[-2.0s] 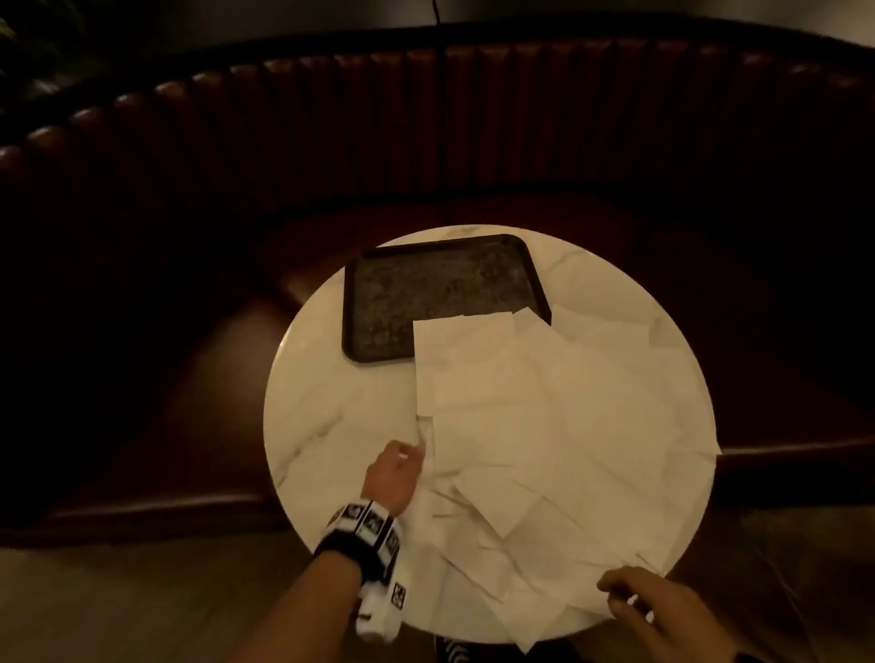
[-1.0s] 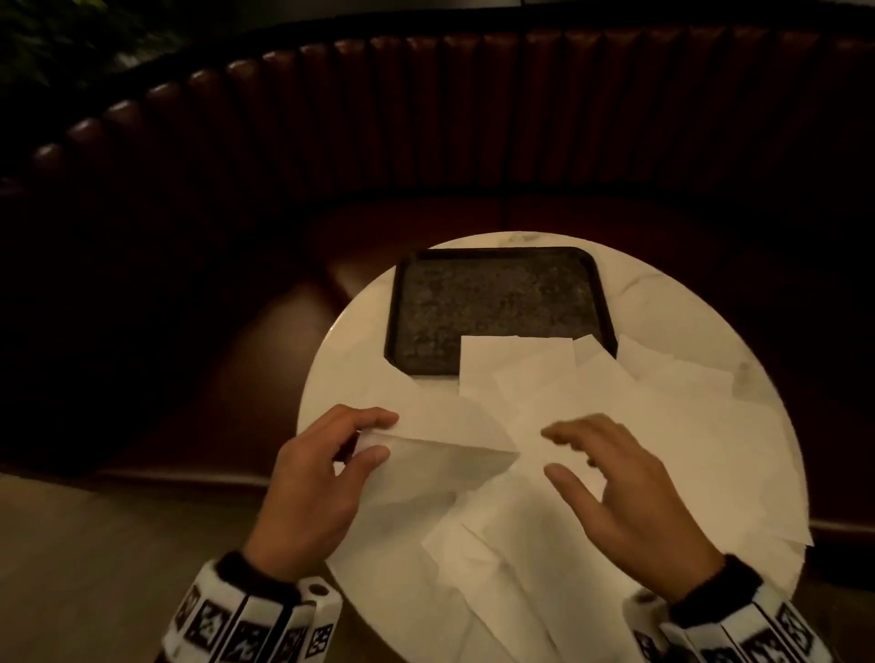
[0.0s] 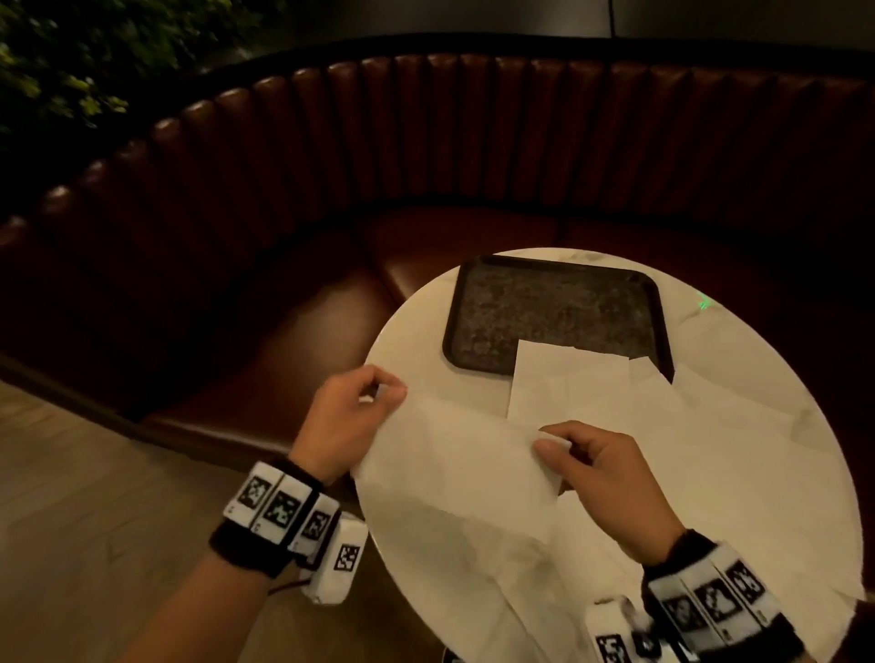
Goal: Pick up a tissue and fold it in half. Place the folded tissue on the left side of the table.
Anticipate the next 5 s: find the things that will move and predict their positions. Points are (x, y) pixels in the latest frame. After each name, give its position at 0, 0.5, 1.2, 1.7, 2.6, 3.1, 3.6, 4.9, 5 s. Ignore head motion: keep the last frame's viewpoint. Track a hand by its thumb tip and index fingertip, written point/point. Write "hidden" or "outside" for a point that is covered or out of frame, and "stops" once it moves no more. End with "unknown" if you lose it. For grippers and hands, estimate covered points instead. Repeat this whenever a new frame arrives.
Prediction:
white paper tissue: (462, 462) (436, 450) (425, 421) (435, 426) (435, 426) (435, 426) (435, 426) hidden hidden
white paper tissue: (569, 387) (569, 387) (569, 387) (570, 396) (499, 434) (571, 509) (571, 508) (409, 453) (408, 459)
left hand: (402, 391)/(402, 395) (404, 498)/(404, 504) (434, 481)/(435, 454) (525, 413)/(506, 409) (442, 453)/(451, 418) (524, 492)/(507, 472) (543, 499)/(568, 501) (380, 492)/(375, 499) (377, 490)/(373, 499)
right hand: (540, 444)/(527, 446) (439, 401)/(439, 404) (519, 405)/(513, 396) (683, 544)/(676, 537) (545, 437)/(528, 418) (577, 474)/(578, 449) (576, 505)/(561, 438) (413, 392)/(408, 395) (414, 396)/(410, 398)

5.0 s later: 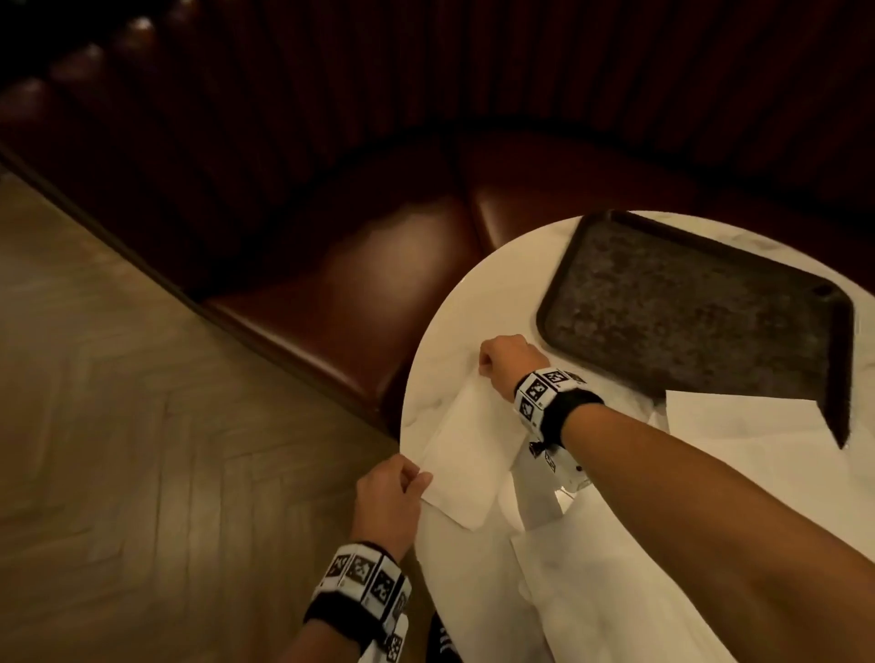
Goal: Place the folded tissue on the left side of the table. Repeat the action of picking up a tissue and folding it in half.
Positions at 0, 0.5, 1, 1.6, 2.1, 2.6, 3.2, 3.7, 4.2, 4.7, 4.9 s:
white paper tissue: (473, 451) (486, 446) (517, 506) (517, 506) (517, 506) (517, 506) (517, 506) (517, 506) (517, 506) hidden hidden
white paper tissue: hidden hidden hidden (801, 662) outside hidden hidden outside (529, 541) (467, 453) (467, 446)
left hand: (425, 466)/(418, 476) (431, 456)/(419, 472) (609, 531)/(578, 502) (732, 552)/(719, 554) (822, 518)/(817, 492) (768, 559)/outside outside (638, 429)/(644, 430) (441, 507)/(439, 511) (417, 462)/(414, 472) (415, 453)/(411, 466)
right hand: (490, 367)/(485, 367) (498, 368)/(492, 352) (804, 569)/(797, 556) outside outside (863, 594)/(837, 532) (818, 620)/(796, 580) (861, 631)/(820, 619) (566, 430)/(562, 430) (481, 371)/(477, 367) (485, 369)/(479, 365)

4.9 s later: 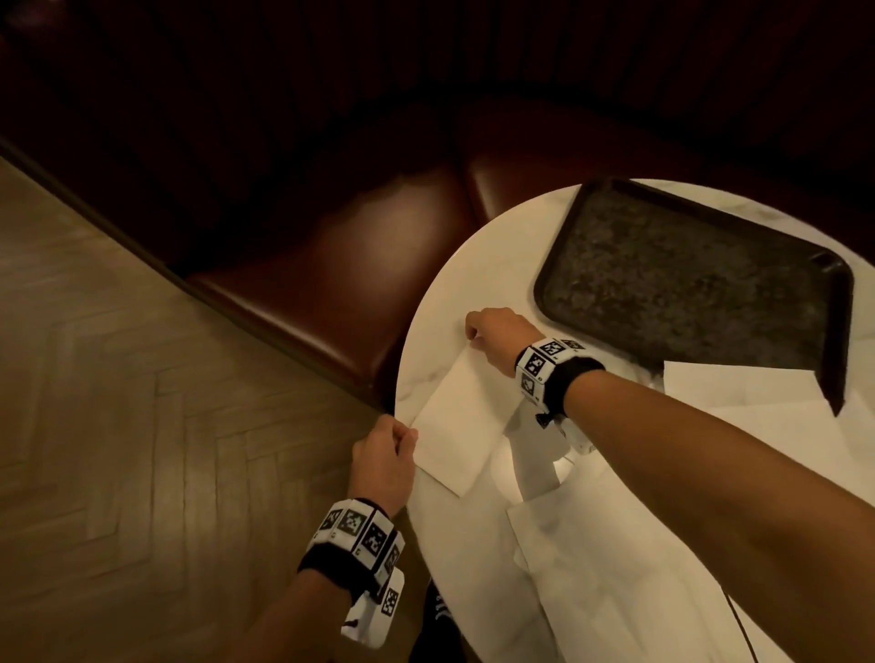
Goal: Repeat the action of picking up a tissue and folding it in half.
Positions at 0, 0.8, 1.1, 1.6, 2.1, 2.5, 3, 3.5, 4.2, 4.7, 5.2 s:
white paper tissue: (465, 417) (532, 463) (532, 463) (532, 463) (532, 463) (532, 463) (532, 463) (532, 463) hidden hidden hidden
white paper tissue: hidden (688, 588) (678, 570) (766, 615) outside outside (595, 504) (464, 477) (467, 412) (469, 418) (486, 404)
left hand: (411, 426)/(407, 439) (660, 595)/(704, 529) (607, 601)/(677, 553) (708, 520)/(807, 571) unknown
right hand: (482, 340)/(476, 337) outside outside outside outside outside/(843, 570) (787, 578)/(774, 587) (494, 471)/(497, 465) (476, 342)/(474, 328) (537, 415)/(543, 368) outside

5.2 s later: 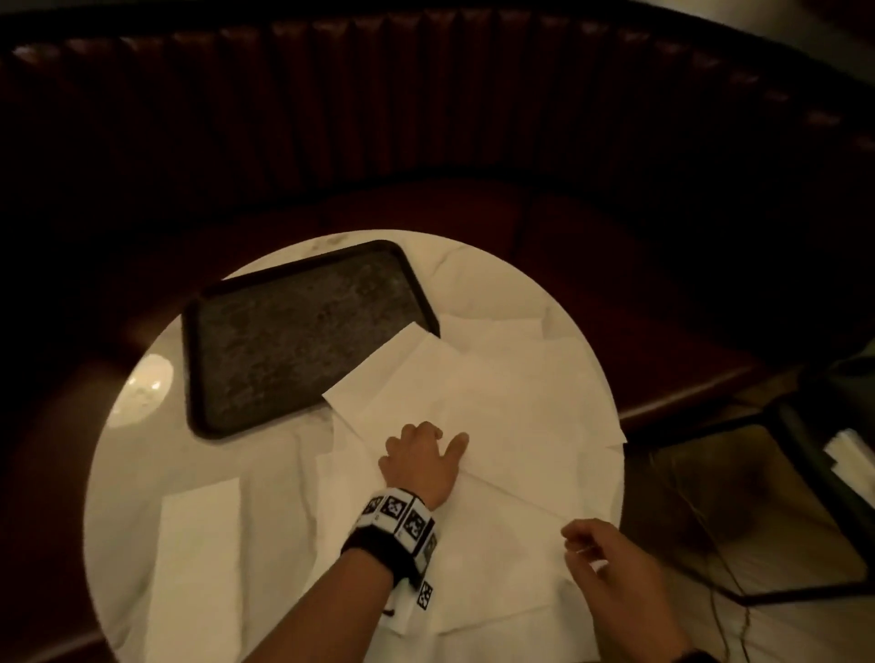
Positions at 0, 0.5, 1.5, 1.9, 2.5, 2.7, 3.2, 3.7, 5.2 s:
white paper tissue: (492, 540) (496, 536) (126, 635) (203, 602) (164, 605) (169, 607) (163, 581) stops
white paper tissue: hidden hidden hidden hidden hidden hidden hidden (457, 543) (406, 641)
left hand: (463, 433)/(442, 437) (456, 473)/(467, 471) (38, 476)/(59, 467) (161, 651)/(161, 651) (140, 651)/(142, 659) (138, 655)/outside (265, 569)/(256, 574) (393, 485)/(378, 498) (364, 535)/(380, 537)
right hand: (567, 564)/(557, 551) (562, 531)/(553, 522) (331, 517)/(303, 520) (214, 459)/(246, 470) (164, 513)/(182, 509) (166, 511)/(178, 502) (377, 580)/(387, 586) (527, 620)/(525, 628) (473, 590)/(462, 594)

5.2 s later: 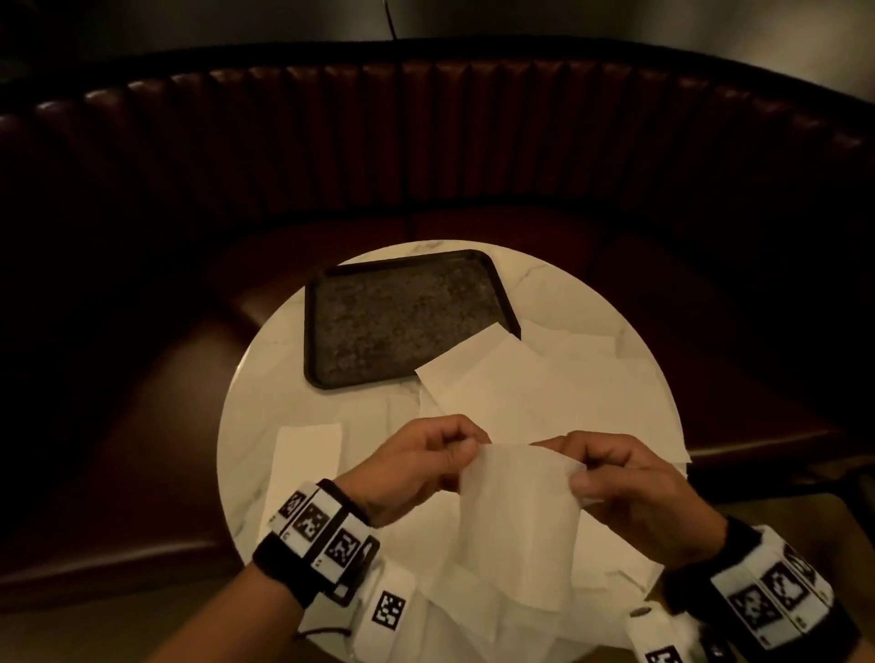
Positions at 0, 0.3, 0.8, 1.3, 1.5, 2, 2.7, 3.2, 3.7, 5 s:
white paper tissue: (517, 522) (472, 507) (387, 491) (306, 501) (300, 504) (302, 496) stops
white paper tissue: hidden hidden hidden hidden hidden hidden (529, 524) (416, 425) (448, 409) (418, 486)
left hand: (485, 447)/(492, 455) (477, 440)/(481, 447) (326, 417)/(329, 425) (261, 548)/(259, 552) (254, 547)/(256, 555) (283, 534)/(263, 534) (479, 492)/(463, 517) (383, 378)/(398, 392) (411, 359)/(444, 386) (340, 418)/(355, 442)
right hand: (580, 486)/(568, 491) (525, 472)/(507, 451) (478, 455)/(462, 471) (290, 425)/(298, 426) (289, 435)/(290, 438) (404, 434)/(399, 401) (615, 591)/(608, 584) (556, 514)/(555, 478) (483, 440)/(473, 403) (565, 486)/(520, 463)

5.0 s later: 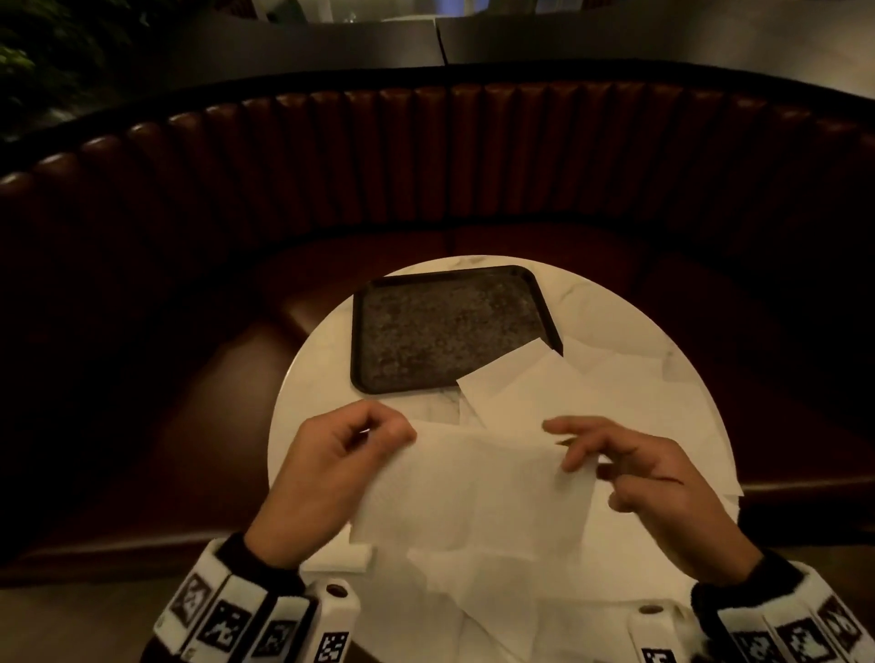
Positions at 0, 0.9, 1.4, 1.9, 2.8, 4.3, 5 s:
white paper tissue: (476, 489) (370, 503) (339, 503) (349, 441) stops
white paper tissue: (522, 388) (522, 388) (522, 388) (522, 388) (505, 369) (511, 497) (532, 500)
left hand: (403, 420)/(415, 444) (321, 540)/(323, 541) (304, 538)/(305, 546) (379, 484)/(376, 489) (471, 341)/(481, 342) (440, 470)/(435, 452) (484, 491)/(471, 481)
right hand: (616, 502)/(571, 476) (388, 428)/(416, 442) (331, 435)/(336, 436) (488, 481)/(474, 459) (611, 481)/(603, 459) (690, 462)/(629, 463) (554, 482)/(532, 472)

